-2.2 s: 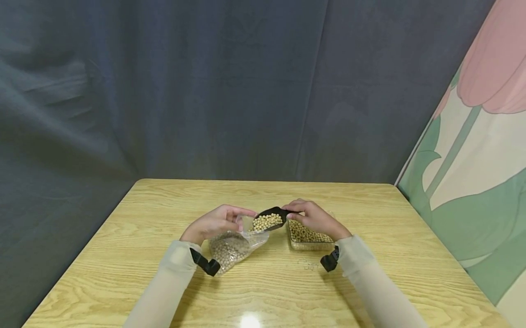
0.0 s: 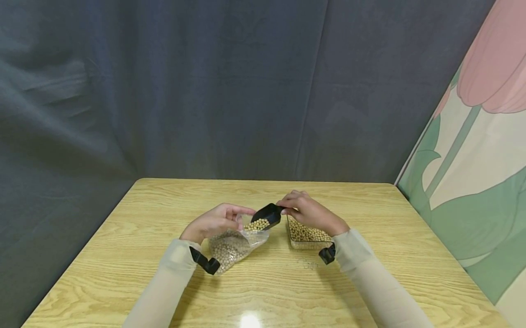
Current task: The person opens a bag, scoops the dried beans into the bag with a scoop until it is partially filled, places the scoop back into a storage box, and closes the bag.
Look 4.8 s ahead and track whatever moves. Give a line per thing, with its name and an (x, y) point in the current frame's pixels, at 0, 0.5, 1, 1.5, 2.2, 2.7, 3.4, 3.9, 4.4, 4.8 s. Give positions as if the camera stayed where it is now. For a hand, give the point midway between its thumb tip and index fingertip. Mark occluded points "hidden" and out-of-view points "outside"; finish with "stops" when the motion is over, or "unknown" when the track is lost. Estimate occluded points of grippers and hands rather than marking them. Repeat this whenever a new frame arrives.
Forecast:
black plastic scoop: (268, 217) (267, 215) (268, 212) (270, 211) (287, 207) (305, 211) (313, 223) stops
left hand: (255, 220) (252, 219) (252, 217) (251, 218) (251, 218) (252, 216) (252, 213) (251, 214) (248, 207) (248, 210)
right hand: (285, 210) (283, 209) (283, 206) (287, 204) (306, 201) (324, 208) (331, 218) (326, 214) (301, 211) (278, 230)

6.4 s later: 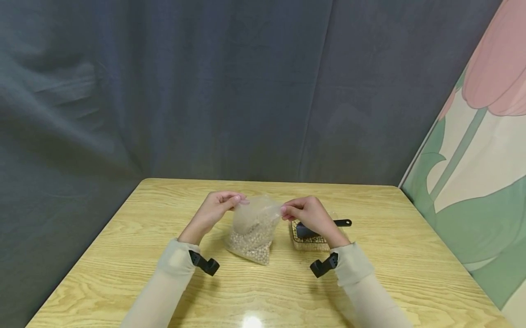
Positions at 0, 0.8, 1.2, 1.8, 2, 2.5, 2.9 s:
left hand: (249, 197) (253, 204) (253, 205) (253, 206) (253, 205) (258, 206) (258, 206)

